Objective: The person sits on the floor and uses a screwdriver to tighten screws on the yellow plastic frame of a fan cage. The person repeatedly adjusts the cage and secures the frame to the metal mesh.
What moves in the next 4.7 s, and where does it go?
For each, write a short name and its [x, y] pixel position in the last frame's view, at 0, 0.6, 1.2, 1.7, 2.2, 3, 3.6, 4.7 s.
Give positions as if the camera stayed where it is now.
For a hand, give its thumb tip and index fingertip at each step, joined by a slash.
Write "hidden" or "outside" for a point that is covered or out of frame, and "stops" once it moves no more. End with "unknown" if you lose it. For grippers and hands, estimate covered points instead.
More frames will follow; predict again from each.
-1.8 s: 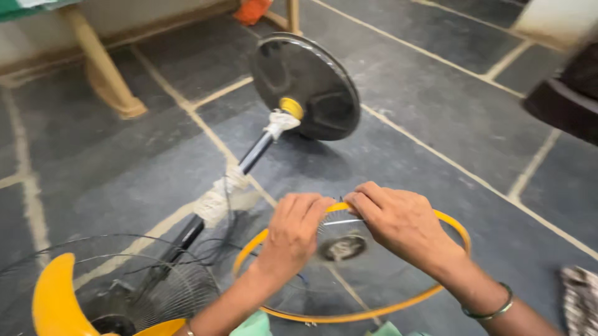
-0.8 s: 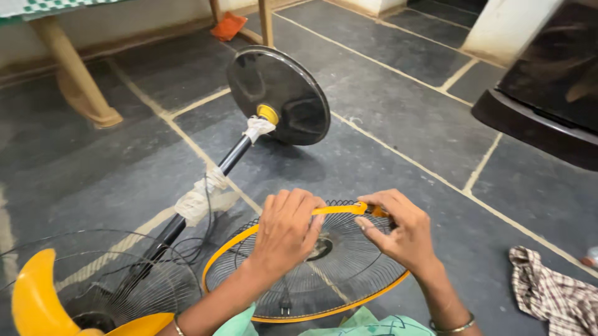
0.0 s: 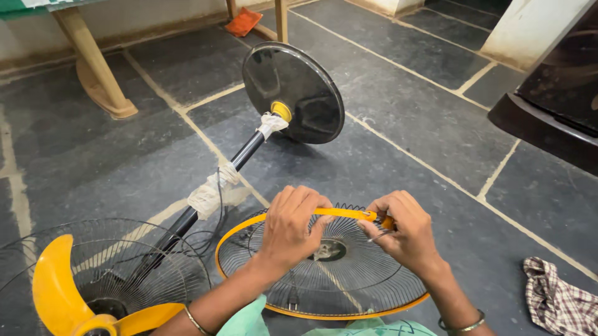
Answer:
wire fan cage with yellow rim: [325, 261] [329, 262] [326, 262] [324, 256] [321, 255] [316, 242] [313, 223] [311, 248]
yellow and black screwdriver: [384, 228] [380, 236] [374, 235] [406, 231] [390, 236] [396, 197] [270, 291] [263, 234]
left hand: [329, 218]/[326, 208] [332, 220]/[328, 210] [332, 219]/[325, 209] [325, 212]/[317, 200] [354, 218]/[348, 206] [251, 198]/[251, 196] [220, 224]/[228, 233] [230, 230]/[235, 238]
right hand: [361, 222]/[374, 212] [356, 225]/[372, 217] [358, 221]/[368, 215] [369, 228]/[380, 209] [373, 221]/[381, 214] [385, 191]/[396, 181] [260, 304]/[265, 278] [256, 235]/[258, 232]

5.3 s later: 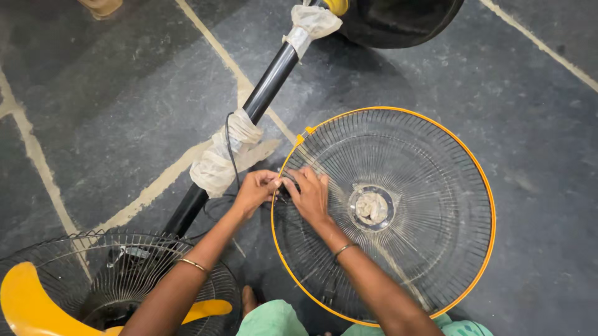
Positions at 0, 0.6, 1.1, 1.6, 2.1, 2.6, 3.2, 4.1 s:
wire fan cage with yellow rim: [379, 213] [377, 211] [380, 212] [383, 212] [387, 201] [388, 198] [386, 198] [385, 194]
yellow and black screwdriver: [292, 182] [288, 187] [288, 187] [297, 203] [299, 208] [304, 224] [317, 234] [308, 239]
left hand: [280, 179]/[282, 180] [281, 184]/[280, 186] [282, 187]/[275, 189] [282, 202]/[276, 207] [278, 225]/[283, 225] [280, 229]/[284, 229] [287, 233]/[282, 236] [292, 237]/[288, 234]
right hand: [285, 182]/[290, 172] [283, 187]/[288, 183] [283, 190]/[287, 187] [288, 203]/[292, 202] [292, 216]/[294, 212] [295, 232]/[294, 224] [311, 240]/[307, 225] [301, 243]/[297, 234]

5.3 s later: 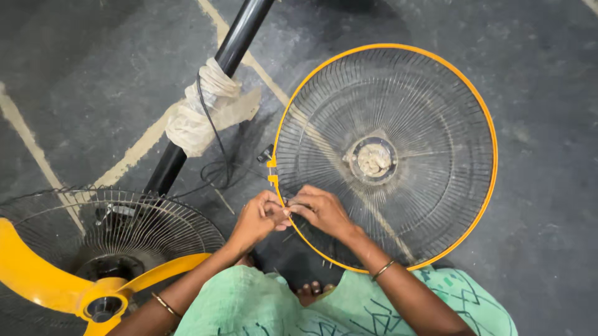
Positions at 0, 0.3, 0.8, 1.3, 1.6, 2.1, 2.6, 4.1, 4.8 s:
left hand: [289, 209]/[284, 205] [286, 214]/[281, 208] [282, 216]/[280, 211] [276, 201]/[276, 196] [280, 202]/[278, 199] [276, 200]/[275, 198] [281, 215]/[282, 212] [285, 212]/[277, 215] [289, 213]/[275, 215]

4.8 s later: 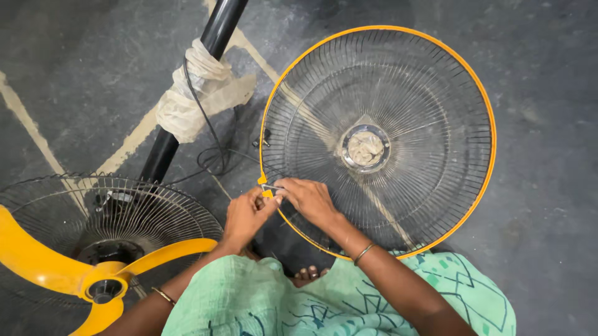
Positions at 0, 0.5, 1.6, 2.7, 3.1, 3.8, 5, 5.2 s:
wire fan cage with yellow rim: [374, 146] [373, 144] [389, 177] [384, 333] outside outside [329, 316] [333, 316]
yellow and black screwdriver: [277, 188] [280, 185] [288, 215] outside outside outside outside outside
left hand: [276, 201]/[263, 203] [278, 204]/[269, 201] [272, 203]/[275, 191] [403, 323]/[373, 206] [370, 315]/[368, 240] [309, 283]/[300, 248] [252, 248]/[250, 221] [256, 246]/[250, 221]
right hand: [279, 194]/[279, 185] [277, 193]/[279, 182] [296, 231]/[287, 205] [472, 207]/[512, 125] outside outside outside outside

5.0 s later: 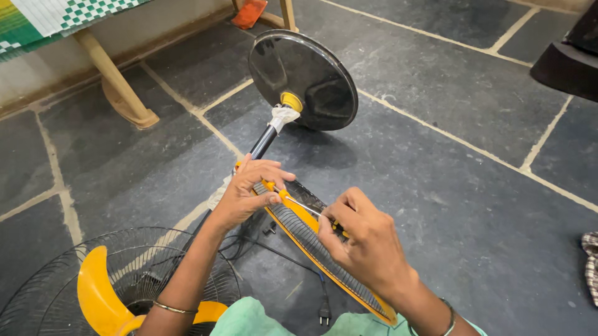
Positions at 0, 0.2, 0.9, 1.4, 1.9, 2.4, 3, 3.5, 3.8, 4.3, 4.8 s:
wire fan cage with yellow rim: [313, 245] [315, 245] [314, 244] [314, 238] [315, 233] [318, 230] [315, 226] [316, 223] [314, 220] [310, 224] [306, 222]
yellow and black screwdriver: [327, 221] [327, 221] [327, 221] [319, 209] [324, 195] [341, 192] [338, 187] [345, 187] [335, 186] [329, 185] [357, 185]
left hand: [281, 199]/[280, 190] [282, 199]/[280, 190] [282, 199]/[281, 191] [285, 199]/[287, 189] [290, 195]/[290, 186] [307, 197]/[303, 185] [308, 197]/[303, 186] [309, 197]/[304, 186] [307, 193]/[302, 181] [314, 190]/[313, 183] [311, 188]/[309, 185]
right hand: [323, 222]/[327, 219] [321, 221]/[327, 217] [322, 222]/[326, 218] [322, 210]/[331, 214] [338, 199]/[333, 192] [345, 191]/[361, 195] [359, 197]/[346, 180] [349, 191]/[356, 188] [351, 194]/[345, 180] [351, 190]/[336, 180] [387, 182]/[390, 184]

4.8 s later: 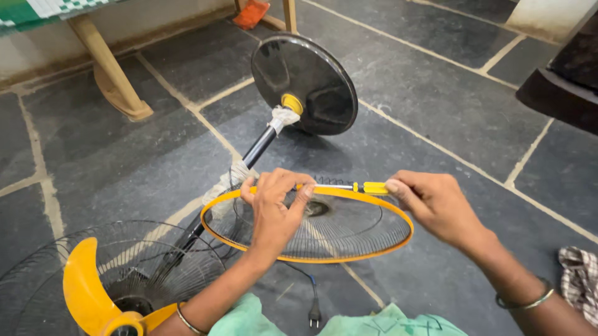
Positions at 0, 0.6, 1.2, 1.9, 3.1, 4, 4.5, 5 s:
yellow and black screwdriver: [357, 188] [360, 192] [361, 202] [361, 194] [364, 196] [362, 207] [354, 219] [352, 207]
left hand: [315, 187]/[312, 184] [321, 194]/[318, 186] [319, 193]/[314, 189] [320, 198]/[316, 189] [317, 203]/[312, 188] [313, 198]/[314, 180] stops
right hand: [387, 185]/[388, 188] [384, 205]/[378, 190] [374, 218]/[374, 195] [385, 203]/[386, 191] [374, 203]/[369, 187] [348, 201]/[350, 189] [349, 202]/[353, 194] [353, 198]/[358, 191]

